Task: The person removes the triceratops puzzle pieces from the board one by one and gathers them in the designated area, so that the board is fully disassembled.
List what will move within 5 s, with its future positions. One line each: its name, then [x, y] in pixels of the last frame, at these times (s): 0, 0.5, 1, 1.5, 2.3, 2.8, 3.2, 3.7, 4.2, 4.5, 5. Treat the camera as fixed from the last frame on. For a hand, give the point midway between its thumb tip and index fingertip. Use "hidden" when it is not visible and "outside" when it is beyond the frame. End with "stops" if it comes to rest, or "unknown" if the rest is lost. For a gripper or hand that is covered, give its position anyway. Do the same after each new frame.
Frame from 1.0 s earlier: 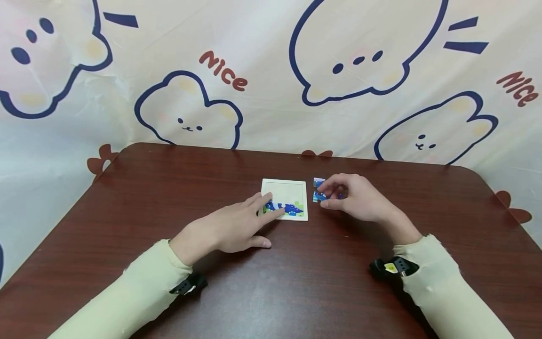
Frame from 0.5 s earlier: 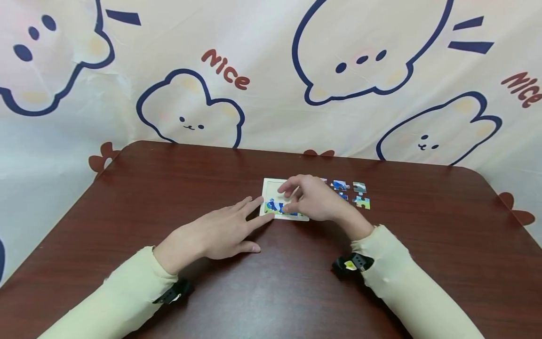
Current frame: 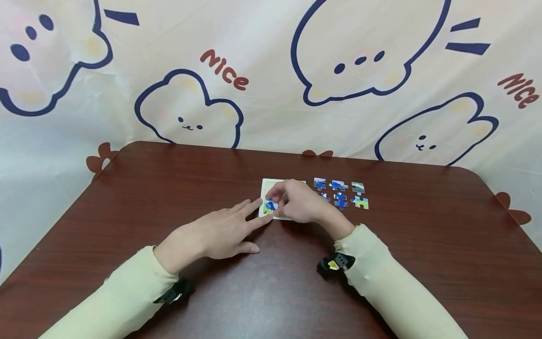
blue and green corner puzzle piece with dinosaur head: [270, 207] [270, 208] [269, 207] [270, 206] [272, 205] [272, 207] [271, 207] [272, 206] [276, 200] [287, 196] [310, 199]
right hand: [265, 207] [266, 208] [265, 208] [265, 210] [267, 207] [266, 210] [265, 210] [265, 208] [269, 199] [281, 193] [305, 198]

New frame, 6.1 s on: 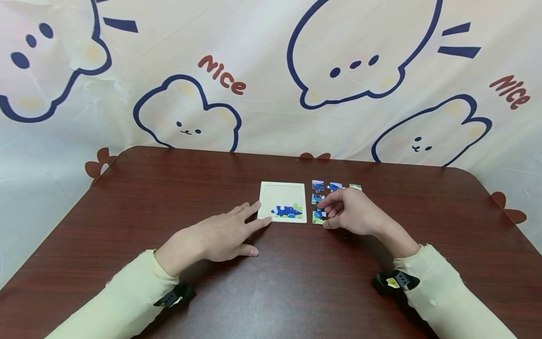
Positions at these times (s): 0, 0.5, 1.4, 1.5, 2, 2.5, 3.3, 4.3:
right hand: [315, 216] [316, 213] [277, 209] stops

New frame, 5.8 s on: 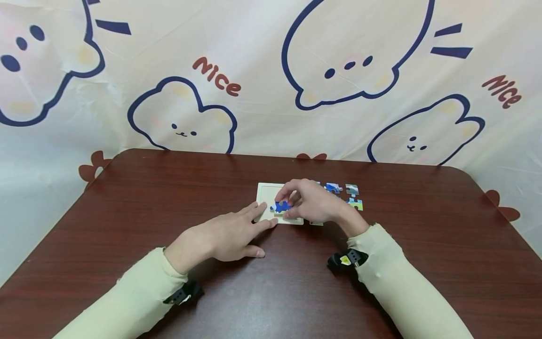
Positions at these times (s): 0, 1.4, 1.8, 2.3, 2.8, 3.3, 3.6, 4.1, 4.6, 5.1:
mostly blue edge puzzle piece with dinosaur body: [283, 207] [315, 201] [333, 212] [339, 217] stops
right hand: [274, 209] [308, 202] [324, 212] [332, 219] [326, 213] [294, 208] [282, 214] stops

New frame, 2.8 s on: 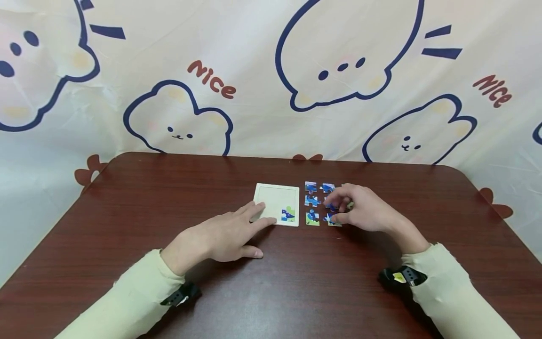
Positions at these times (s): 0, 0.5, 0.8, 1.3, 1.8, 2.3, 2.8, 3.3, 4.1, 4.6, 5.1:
green and blue corner puzzle piece with dinosaur tail: [288, 215] [288, 215] [290, 214] [289, 215] [289, 215] [289, 215] [289, 214] [290, 213] [292, 211] [307, 205] [337, 205]
right hand: [322, 213] [290, 209] [278, 215] [279, 216] [280, 217] [280, 217] [281, 215] [280, 215] [285, 211] [301, 207] [329, 208]

